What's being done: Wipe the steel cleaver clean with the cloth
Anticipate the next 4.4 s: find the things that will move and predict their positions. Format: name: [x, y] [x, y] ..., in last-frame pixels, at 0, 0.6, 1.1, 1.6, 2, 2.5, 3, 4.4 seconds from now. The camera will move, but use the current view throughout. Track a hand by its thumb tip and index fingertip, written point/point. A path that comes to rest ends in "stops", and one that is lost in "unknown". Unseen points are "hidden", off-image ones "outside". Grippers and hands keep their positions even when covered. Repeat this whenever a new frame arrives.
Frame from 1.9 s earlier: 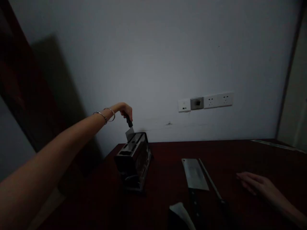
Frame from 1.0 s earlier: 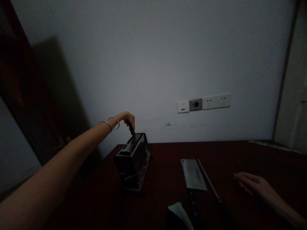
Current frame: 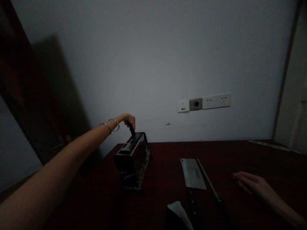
left hand: [135, 131]/[131, 130] [135, 131]/[132, 130] [139, 128]/[134, 129] [141, 116]/[137, 118] [144, 110]/[139, 110] [167, 113]/[165, 108] [171, 157]/[174, 160] [166, 162]/[170, 167]
right hand: [234, 174]/[234, 181] [234, 175]/[235, 182] [234, 174]/[234, 181] [234, 174]/[233, 180] [234, 174]/[233, 180] [233, 175]/[233, 179] [233, 175]/[233, 179] [184, 182]/[191, 184]

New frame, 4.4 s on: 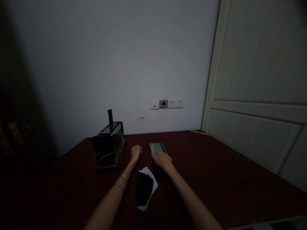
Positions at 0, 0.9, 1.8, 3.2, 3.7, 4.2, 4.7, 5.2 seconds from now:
steel cleaver with riveted handle: [156, 150] [157, 150] [157, 145] [156, 128] [157, 128] [159, 129] [159, 131] [160, 132]
left hand: [139, 146]/[142, 149] [139, 146]/[142, 149] [139, 145]/[142, 149] [141, 146]/[144, 151] [142, 146]/[144, 150] [155, 186]/[152, 169] [152, 195]/[147, 173] [145, 162]/[143, 168]
right hand: [151, 155]/[155, 157] [153, 158]/[154, 158] [154, 151]/[157, 154] [160, 130]/[159, 136] [162, 131]/[161, 137] [163, 132]/[162, 137] [164, 133]/[163, 139] [165, 135]/[164, 140]

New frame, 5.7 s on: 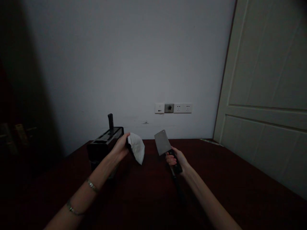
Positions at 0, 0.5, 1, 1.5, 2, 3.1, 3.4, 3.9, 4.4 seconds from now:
steel cleaver with riveted handle: [164, 145] [159, 148] [160, 152] [160, 151] [162, 148] [166, 151] [166, 151] [166, 150] [164, 152]
black and white cloth: [136, 148] [153, 131] [161, 141] [158, 139] [159, 136] [160, 145] [161, 146] [160, 145] [157, 141]
left hand: [132, 135]/[134, 137] [153, 119]/[154, 123] [165, 136]/[168, 135] [166, 138]/[161, 132] [169, 137]/[164, 131] [171, 149]/[165, 142] [172, 150]/[166, 143] [172, 150]/[167, 142] [165, 143]/[161, 136]
right hand: [170, 148]/[170, 153] [166, 150]/[167, 157] [167, 150]/[167, 156] [166, 151]/[166, 156] [168, 150]/[168, 154] [170, 156]/[169, 160] stops

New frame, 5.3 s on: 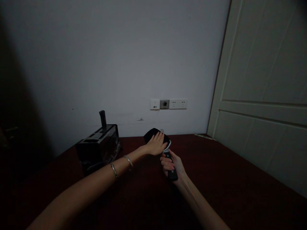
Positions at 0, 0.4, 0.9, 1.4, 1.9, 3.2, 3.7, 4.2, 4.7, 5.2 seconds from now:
steel cleaver with riveted handle: [162, 146] [163, 144] [159, 148] [159, 149] [162, 146] [160, 144] [159, 144] [160, 142] [157, 142] [155, 140]
black and white cloth: [157, 139] [157, 137] [154, 134] [156, 136] [157, 139] [146, 157] [156, 184] stops
left hand: [167, 143]/[164, 135] [167, 143]/[164, 134] [162, 135]/[159, 128] [164, 138]/[161, 131] [165, 146]/[164, 137] [148, 147]/[148, 149] [163, 167]/[162, 170] [158, 146]/[161, 159] [160, 146]/[162, 157] [157, 146]/[159, 157]
right hand: [168, 150]/[167, 156] [168, 148]/[168, 155] [166, 150]/[165, 157] [166, 151]/[165, 157] [167, 150]/[166, 157] [167, 148]/[166, 157] [164, 148]/[162, 158] [162, 151]/[161, 157] [155, 157]/[157, 159] [152, 159]/[153, 160]

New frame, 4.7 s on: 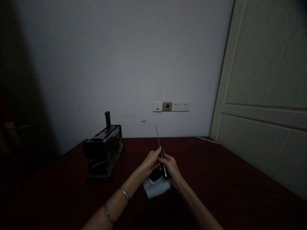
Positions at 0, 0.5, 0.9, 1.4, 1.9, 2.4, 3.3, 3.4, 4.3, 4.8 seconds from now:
steel cleaver with riveted handle: [159, 142] [157, 141] [161, 141] [158, 138] [153, 134] [153, 134] [153, 139] [153, 138] [154, 143] [154, 142]
black and white cloth: [157, 184] [157, 184] [157, 184] [157, 184] [157, 184] [149, 186] [151, 173] [155, 168] [157, 129] [155, 127]
left hand: [162, 147]/[164, 157] [159, 147]/[161, 158] [161, 146]/[162, 157] [159, 144]/[161, 152] [152, 138]/[154, 147] [151, 138]/[152, 148] [147, 140]/[151, 147] [147, 140]/[150, 147] [148, 144]/[150, 152] [148, 145]/[150, 152]
right hand: [157, 158]/[159, 159] [154, 159]/[155, 160] [154, 158]/[156, 163] [159, 155]/[159, 162] [162, 157]/[164, 166] [148, 191]/[149, 178] [153, 174]/[148, 176] [157, 166]/[156, 177] [154, 129]/[152, 128] [153, 130]/[150, 127]

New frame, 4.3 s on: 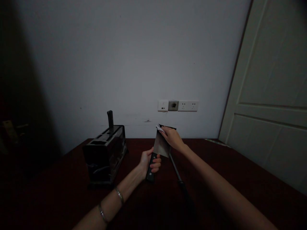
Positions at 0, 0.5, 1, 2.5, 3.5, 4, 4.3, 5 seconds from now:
steel cleaver with riveted handle: [162, 146] [161, 146] [158, 140] [160, 145] [160, 144] [160, 139] [160, 136] [161, 142]
black and white cloth: [165, 130] [163, 129] [158, 149] [163, 127] [165, 133] [164, 137] [161, 148] [169, 144]
left hand: [154, 147]/[158, 156] [154, 148]/[158, 157] [151, 151]/[154, 156] [153, 146]/[159, 157] [154, 146]/[159, 157] [153, 145]/[158, 156] [152, 145]/[156, 156] [163, 164]/[163, 158]
right hand: [161, 131]/[159, 129] [160, 132]/[156, 128] [158, 156]/[151, 148] [160, 132]/[155, 125] [165, 136]/[162, 129] [164, 141]/[160, 133] [162, 154]/[155, 146] [173, 137]/[173, 142]

